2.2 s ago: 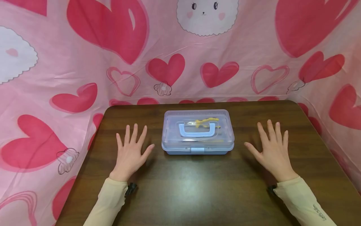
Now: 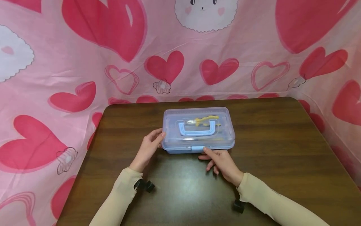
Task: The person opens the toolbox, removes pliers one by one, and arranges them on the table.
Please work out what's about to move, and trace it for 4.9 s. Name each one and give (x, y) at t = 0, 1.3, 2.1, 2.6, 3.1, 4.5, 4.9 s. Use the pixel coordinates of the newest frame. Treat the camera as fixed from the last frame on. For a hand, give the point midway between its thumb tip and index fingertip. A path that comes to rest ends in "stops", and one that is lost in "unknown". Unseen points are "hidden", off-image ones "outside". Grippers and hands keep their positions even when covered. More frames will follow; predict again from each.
right hand: (203, 153) (201, 154) (202, 154) (204, 160) (206, 159) (222, 158) (236, 150)

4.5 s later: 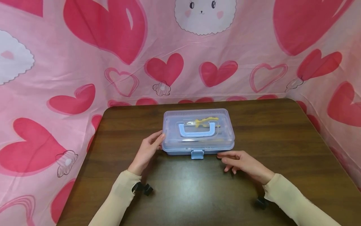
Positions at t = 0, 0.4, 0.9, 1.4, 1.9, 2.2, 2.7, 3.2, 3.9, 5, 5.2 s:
left hand: (164, 134) (163, 138) (166, 140) (165, 143) (163, 141) (162, 138) (161, 129) (161, 112) (159, 107) (165, 109) (166, 112)
right hand: (222, 159) (235, 150) (233, 141) (231, 141) (235, 140) (237, 136) (240, 127) (238, 115) (236, 108) (228, 111) (227, 112)

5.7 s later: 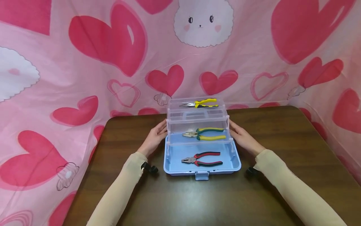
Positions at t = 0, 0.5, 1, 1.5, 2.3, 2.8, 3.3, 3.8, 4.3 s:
left hand: (168, 125) (168, 126) (168, 126) (167, 130) (167, 144) stops
right hand: (227, 123) (227, 124) (228, 124) (229, 124) (226, 109) (212, 106) (206, 102) (201, 101) (200, 103)

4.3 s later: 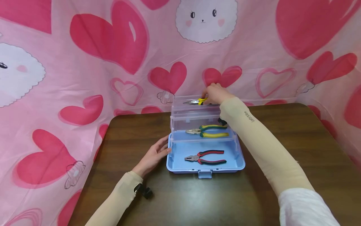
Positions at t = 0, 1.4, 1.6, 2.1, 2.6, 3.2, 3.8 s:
yellow and black needle-nose pliers: (204, 102) (207, 96) (209, 97) (217, 101) (231, 108) (253, 121) (279, 132)
right hand: (203, 101) (207, 98) (209, 99) (218, 103) (232, 111) (256, 124) (282, 135)

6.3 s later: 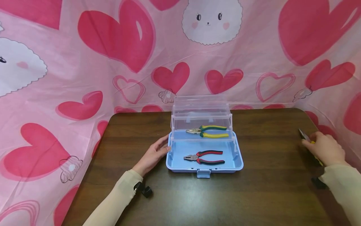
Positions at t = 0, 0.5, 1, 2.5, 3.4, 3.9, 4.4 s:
right hand: (312, 142) (288, 133) (259, 131) (206, 134) (205, 133) (205, 132) (207, 130)

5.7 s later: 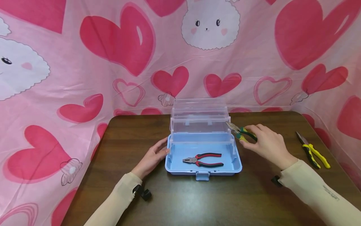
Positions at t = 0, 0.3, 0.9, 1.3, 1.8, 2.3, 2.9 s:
green and yellow combination pliers: (243, 134) (258, 140) (276, 144) (282, 146) stops
right hand: (245, 137) (260, 143) (280, 146) (287, 149) (287, 152) (287, 150) (285, 146)

